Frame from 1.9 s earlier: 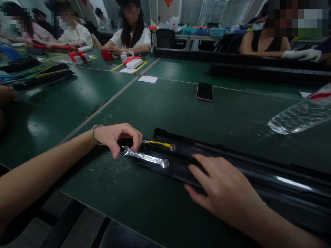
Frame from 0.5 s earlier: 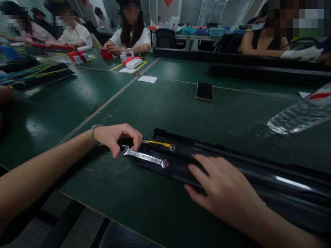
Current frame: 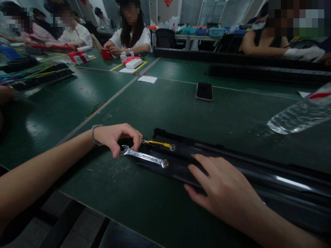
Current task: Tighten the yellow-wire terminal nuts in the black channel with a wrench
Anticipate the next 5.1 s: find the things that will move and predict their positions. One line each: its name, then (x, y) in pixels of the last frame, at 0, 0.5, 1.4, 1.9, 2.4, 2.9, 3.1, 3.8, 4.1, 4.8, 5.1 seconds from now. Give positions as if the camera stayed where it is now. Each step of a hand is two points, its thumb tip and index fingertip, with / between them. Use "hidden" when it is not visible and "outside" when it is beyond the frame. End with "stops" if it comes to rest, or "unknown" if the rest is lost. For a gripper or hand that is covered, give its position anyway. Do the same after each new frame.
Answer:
silver combination wrench: (145, 157) (146, 156) (147, 154) (147, 152) (147, 152) (145, 156) (145, 156) (146, 154) (149, 150) (148, 151) (146, 154)
left hand: (118, 159)/(133, 152) (118, 157)/(139, 147) (123, 151)/(133, 146) (127, 147)/(134, 142) (126, 148)/(134, 143) (119, 156)/(131, 148) (119, 158)/(130, 149) (122, 153)/(132, 146) (129, 143)/(137, 138) (127, 147)/(136, 141) (122, 153)/(132, 146)

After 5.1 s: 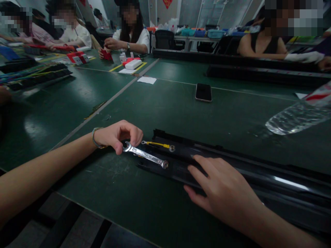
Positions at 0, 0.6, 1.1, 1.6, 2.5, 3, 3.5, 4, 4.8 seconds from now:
silver combination wrench: (145, 156) (145, 157) (145, 157) (147, 153) (150, 150) (145, 156) (143, 161) (143, 161) (150, 149)
left hand: (122, 155)/(132, 147) (119, 159)/(130, 151) (119, 158)/(130, 150) (126, 149)/(135, 144) (132, 139)/(139, 137) (120, 157)/(130, 148) (113, 169)/(125, 156) (113, 168)/(124, 156) (133, 139)/(141, 135)

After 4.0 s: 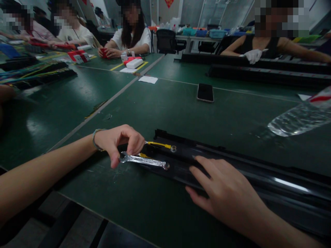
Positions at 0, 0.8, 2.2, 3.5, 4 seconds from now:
silver combination wrench: (145, 161) (152, 149) (145, 161) (147, 156) (145, 160)
left hand: (114, 168)/(126, 156) (135, 139)/(143, 135) (113, 171)/(125, 157) (125, 155)/(136, 148) (117, 167)/(131, 156)

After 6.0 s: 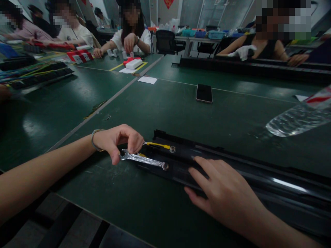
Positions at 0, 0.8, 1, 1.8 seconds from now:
left hand: (116, 165)/(129, 155) (118, 163)/(129, 154) (120, 158)/(131, 150) (126, 150)/(135, 144)

